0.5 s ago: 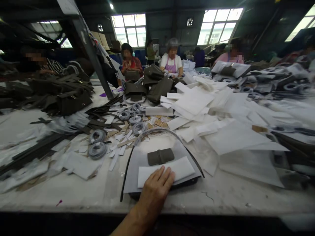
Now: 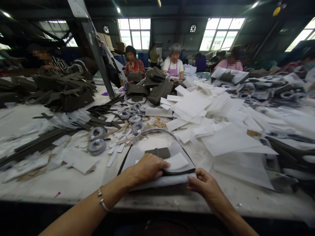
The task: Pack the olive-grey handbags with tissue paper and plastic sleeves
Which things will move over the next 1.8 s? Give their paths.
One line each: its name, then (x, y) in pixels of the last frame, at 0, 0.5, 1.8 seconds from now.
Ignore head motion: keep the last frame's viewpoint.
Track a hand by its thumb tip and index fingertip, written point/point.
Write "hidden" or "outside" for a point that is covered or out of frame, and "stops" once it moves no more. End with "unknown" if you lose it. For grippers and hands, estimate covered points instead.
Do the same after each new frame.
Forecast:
olive-grey handbag with white wrapping sheets: (160, 164) (159, 165) (149, 165)
left hand: (160, 172)/(167, 171) (165, 181)/(171, 169) (163, 186)/(166, 172)
right hand: (187, 177)/(193, 178) (187, 171)/(192, 172) (177, 168)/(177, 165)

